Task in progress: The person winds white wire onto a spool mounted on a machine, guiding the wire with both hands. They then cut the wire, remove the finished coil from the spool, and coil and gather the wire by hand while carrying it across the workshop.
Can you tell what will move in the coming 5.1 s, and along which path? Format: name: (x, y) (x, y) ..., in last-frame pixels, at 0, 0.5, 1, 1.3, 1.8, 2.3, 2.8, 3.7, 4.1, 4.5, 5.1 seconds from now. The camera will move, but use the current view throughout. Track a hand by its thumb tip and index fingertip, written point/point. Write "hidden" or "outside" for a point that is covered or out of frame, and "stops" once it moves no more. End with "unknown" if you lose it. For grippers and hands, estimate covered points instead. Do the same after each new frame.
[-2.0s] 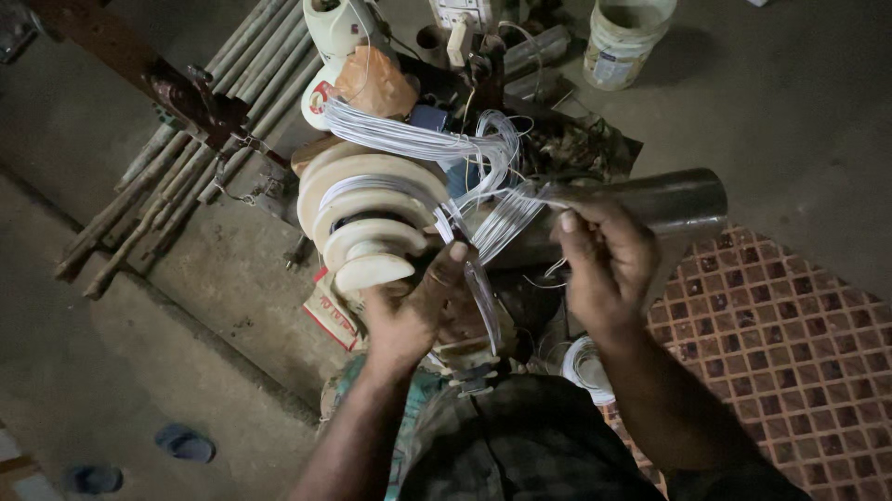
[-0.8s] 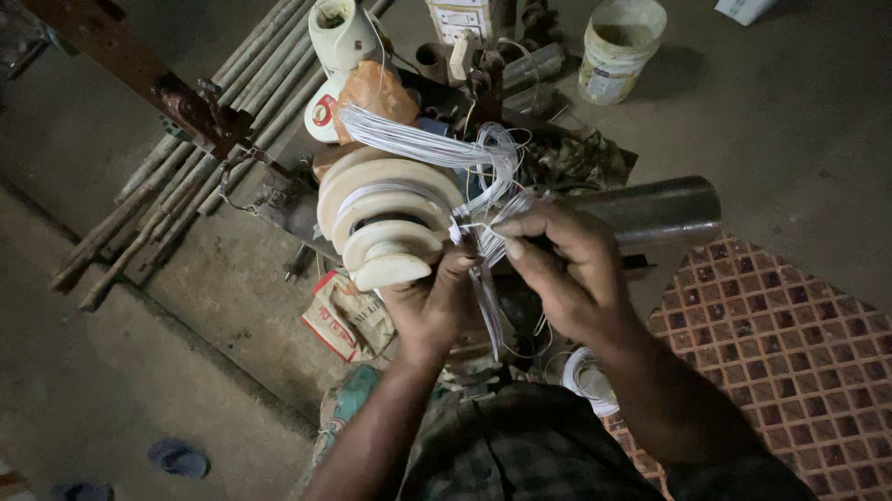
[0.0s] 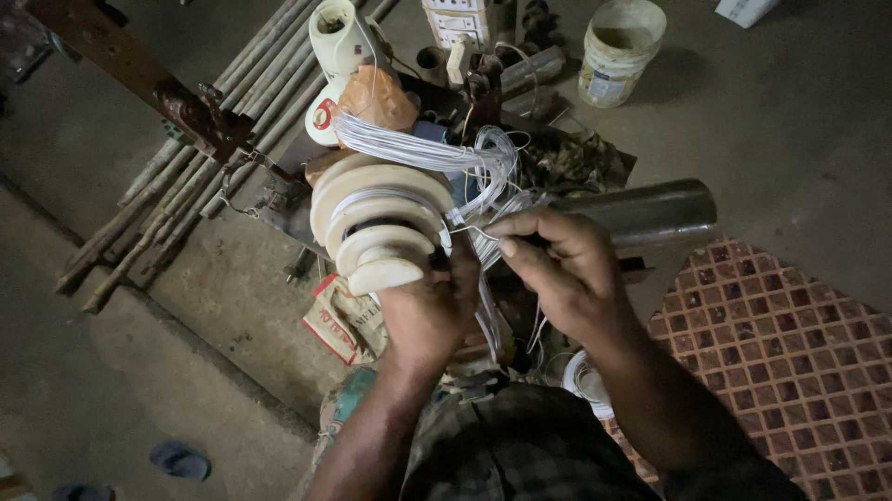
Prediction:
short length of white tie wire: (488, 235) (489, 231) (471, 264) (454, 275) (396, 304) (387, 311) (395, 326) (408, 327) (413, 327) (429, 324) (478, 318)
dark metal scissors: hidden hidden hidden hidden hidden hidden hidden hidden (675, 169) (808, 238) (536, 247)
left hand: (464, 246)/(454, 247) (450, 246)/(434, 235) (454, 252)/(412, 236) (442, 253)/(405, 240) (423, 246)/(383, 233) (401, 241)/(364, 228) (413, 273)/(385, 259) (440, 278)/(409, 259) (437, 332)/(397, 312) (436, 289)/(394, 251) (469, 265)/(453, 245)
right hand: (507, 247)/(491, 236) (511, 241)/(492, 233) (490, 295)/(473, 271) (458, 315)/(456, 281) (745, 252)/(709, 250) (541, 299)/(541, 310) (586, 264)/(587, 274) (550, 185)/(558, 176) (660, 167)/(660, 163) (831, 266)/(807, 240) (551, 300)/(511, 257)

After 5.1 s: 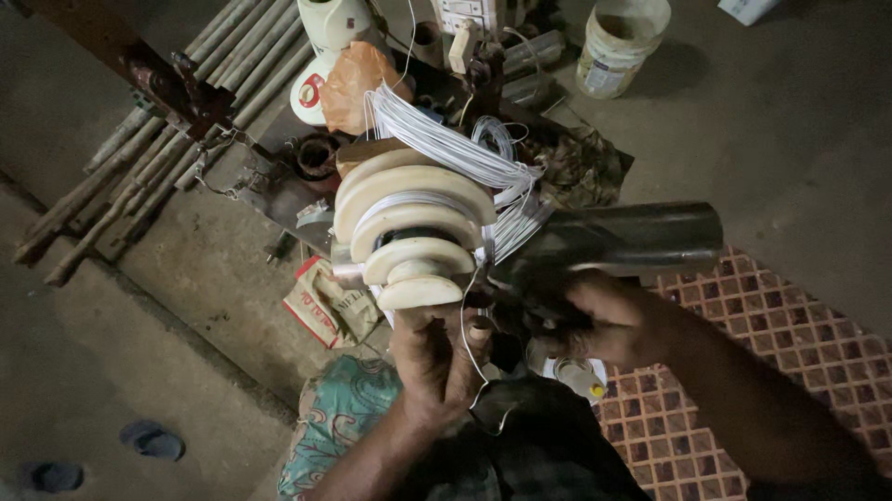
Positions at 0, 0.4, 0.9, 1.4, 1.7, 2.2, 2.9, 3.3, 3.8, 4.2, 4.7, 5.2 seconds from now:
short length of white tie wire: (481, 376) (486, 375) (488, 376) (485, 382) (479, 383) (469, 388) (481, 384) (425, 445) (418, 430) (460, 428) (498, 432) (571, 310)
dark metal scissors: (537, 299) (532, 292) (528, 282) (521, 284) (511, 290) (509, 282) (511, 277) (504, 292) (576, 268) (573, 356) (551, 339) hidden
left hand: (475, 323)/(460, 304) (479, 324)/(463, 304) (480, 328)/(460, 300) (477, 332)/(458, 303) (472, 331)/(443, 294) (462, 334)/(449, 307) (470, 336)/(451, 310) (445, 316)/(432, 298) (432, 313)/(422, 309) (439, 331)/(422, 326) (456, 320)/(447, 318) (458, 324)/(449, 312)
right hand: (548, 353)/(512, 305) (539, 332)/(517, 316) (535, 322)/(518, 307) (535, 324)/(534, 317) (534, 337)/(527, 323) (548, 315)/(528, 310) (543, 311)/(537, 291) (513, 331)/(493, 311) (568, 302)/(577, 288) (590, 373)/(589, 367) (548, 337)/(547, 324) (530, 328)/(525, 309)

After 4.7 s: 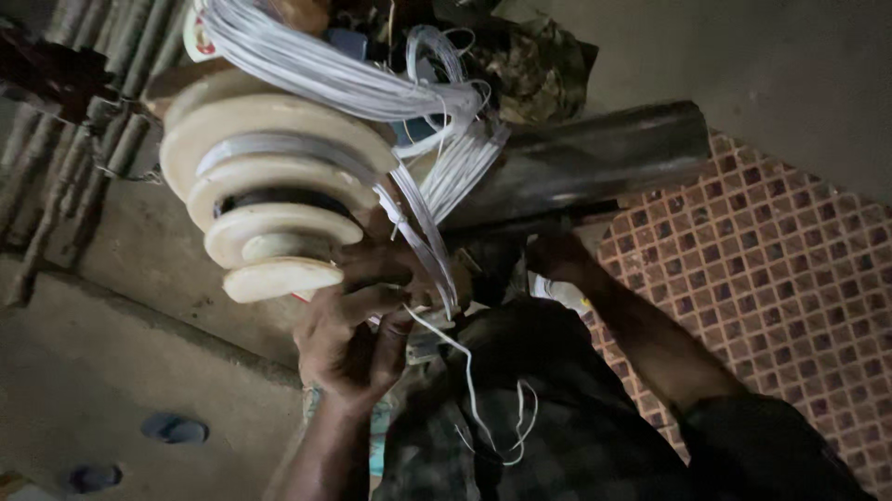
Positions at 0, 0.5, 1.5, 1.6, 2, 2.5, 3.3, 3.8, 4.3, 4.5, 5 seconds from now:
short length of white tie wire: (474, 404) (535, 253) (494, 208) (487, 204) (472, 179) (443, 159) (494, 212) (497, 225) (475, 260) (468, 261) (458, 272)
left hand: (410, 292)/(397, 294) (417, 291)/(401, 283) (408, 267)/(367, 224) (413, 264)/(380, 224) (436, 221)/(409, 187) (424, 204)/(406, 183) (418, 209)/(403, 188) (419, 206)/(398, 209) (406, 216)/(391, 209) (403, 223)/(394, 202) (400, 220)/(386, 210)
right hand: (529, 264)/(526, 250) (508, 260)/(501, 241) (497, 189)/(478, 179) (494, 189)/(470, 184) (466, 158)/(436, 151) (451, 164)/(427, 147) (436, 168)/(422, 158) (433, 170)/(412, 171) (417, 177)/(405, 172) (413, 190)/(405, 176) (402, 190)/(407, 180)

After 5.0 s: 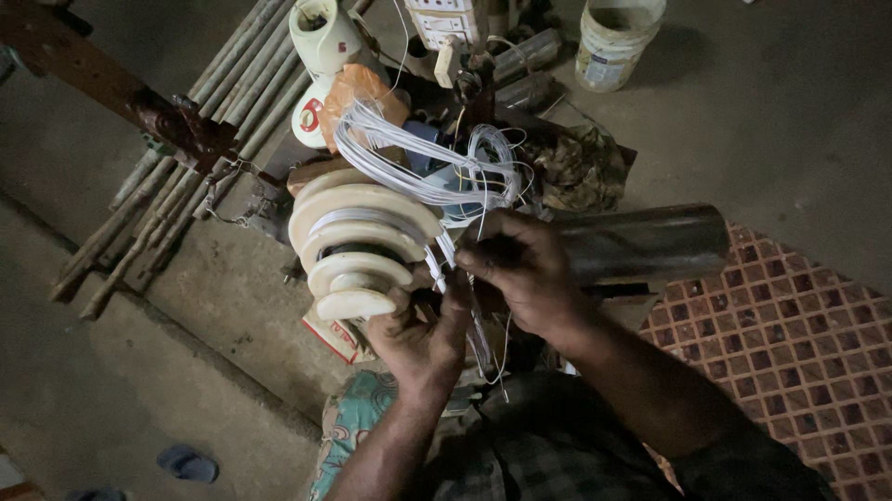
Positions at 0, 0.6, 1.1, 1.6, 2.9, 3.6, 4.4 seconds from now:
short length of white tie wire: (502, 334) (507, 336) (520, 334) (506, 307) (518, 312) (535, 313) (510, 334)
large coil of white wire: (415, 159) (415, 159) (415, 159) (415, 159) (420, 173) (410, 178) (369, 150)
left hand: (457, 282)/(447, 273) (447, 310)/(438, 286) (467, 295)/(452, 271) (473, 282)/(448, 253) (442, 144)/(387, 156) (380, 167)/(368, 181) (450, 306)/(484, 266)
right hand: (462, 258)/(468, 250) (464, 252)/(465, 244) (463, 254)/(450, 249) (460, 271)/(446, 242) (461, 271)/(452, 249) (460, 266)/(454, 253) (471, 276)/(467, 265)

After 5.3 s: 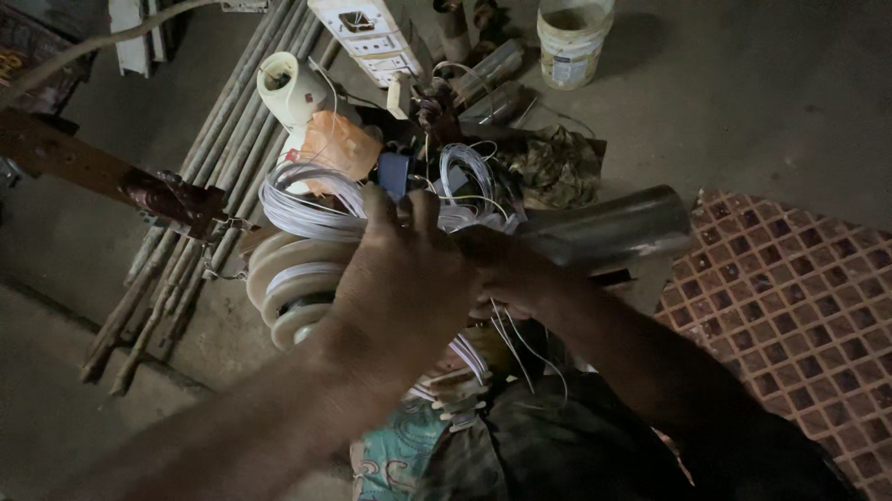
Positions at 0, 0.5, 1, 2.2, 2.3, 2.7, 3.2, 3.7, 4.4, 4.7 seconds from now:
short length of white tie wire: (513, 331) (506, 339) (519, 348) (473, 307) (492, 324) (462, 326) (469, 322) stops
left hand: (430, 325)/(428, 277) (435, 308)/(422, 287) (430, 291)/(411, 285) (404, 311)/(397, 281) (404, 294)/(393, 280) (390, 258)/(421, 254) (399, 304)/(377, 269) (424, 275)/(422, 239) (361, 161)/(332, 185) (347, 173)/(328, 176)
right hand: (436, 283)/(441, 285) (450, 268)/(444, 268) (460, 282)/(456, 279) (469, 311)/(465, 286) (479, 301)/(466, 278) (462, 319)/(435, 273) (528, 293)/(513, 269) (560, 342)/(556, 318) (534, 319)/(528, 298) (548, 340)/(551, 327)

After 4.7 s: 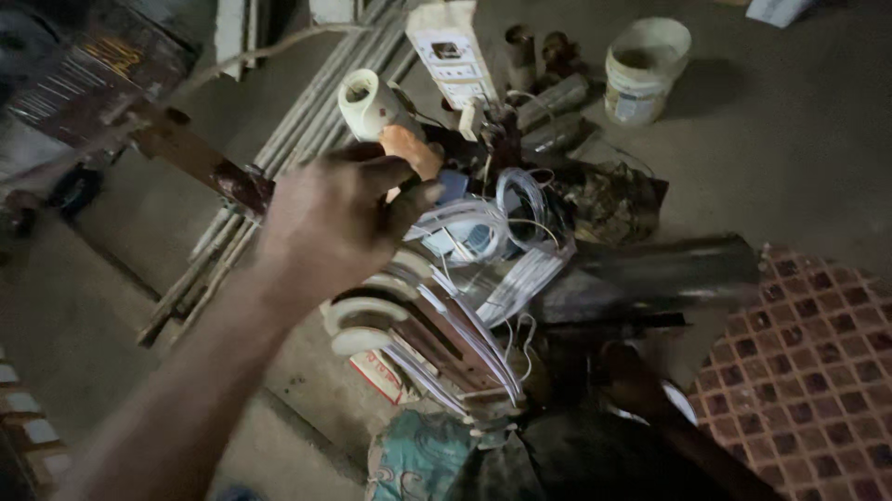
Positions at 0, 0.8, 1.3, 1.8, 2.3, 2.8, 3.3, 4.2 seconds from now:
short length of white tie wire: (523, 334) (523, 334) (523, 334) (512, 342) (504, 344) (507, 345) (512, 346) (543, 428)
dark metal scissors: hidden (622, 355) (578, 285) (551, 265) (535, 273) (522, 280) (520, 287) (543, 284)
left hand: (432, 191)/(411, 191) (552, 380)/(525, 359) (512, 385)/(489, 360) (515, 386)/(505, 363) (524, 410)/(506, 360) (525, 398)/(512, 352) (525, 401)/(519, 354) (518, 443)/(542, 426)
right hand: (586, 374)/(590, 362) (618, 386)/(616, 334) (598, 314)/(583, 286) (575, 286)/(548, 276) (568, 283)/(557, 271) (559, 291)/(557, 279) (550, 310)/(560, 282) (576, 285)/(558, 274)

